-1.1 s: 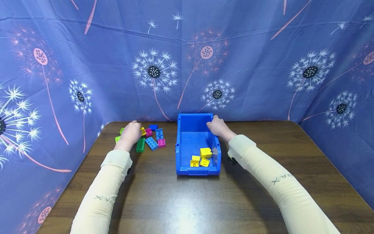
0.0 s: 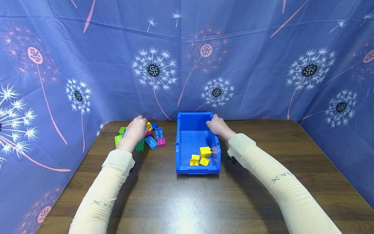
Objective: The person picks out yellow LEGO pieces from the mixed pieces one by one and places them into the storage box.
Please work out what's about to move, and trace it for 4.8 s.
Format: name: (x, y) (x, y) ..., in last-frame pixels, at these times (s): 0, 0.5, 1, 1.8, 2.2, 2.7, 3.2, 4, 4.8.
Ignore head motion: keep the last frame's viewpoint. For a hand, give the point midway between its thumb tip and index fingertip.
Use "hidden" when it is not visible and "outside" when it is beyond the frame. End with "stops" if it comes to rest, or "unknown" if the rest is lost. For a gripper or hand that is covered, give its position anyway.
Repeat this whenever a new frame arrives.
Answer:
yellow LEGO brick: (149, 126) (152, 125) (155, 124) (161, 121) (164, 121) (166, 121) (171, 121) (177, 123) (183, 128)
left hand: (149, 126) (152, 125) (155, 124) (161, 121) (165, 120) (167, 120) (172, 121) (178, 123) (185, 128)

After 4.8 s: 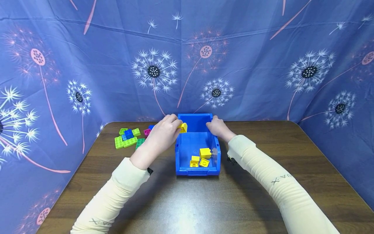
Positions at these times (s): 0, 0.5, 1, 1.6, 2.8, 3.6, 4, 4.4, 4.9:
yellow LEGO brick: (183, 128) (185, 130) (186, 132) (189, 135) (195, 144) (194, 151) (193, 155) hidden hidden
left hand: (185, 128) (187, 131) (189, 133) (192, 137) (198, 145) (198, 151) (197, 153) (196, 156) (196, 157)

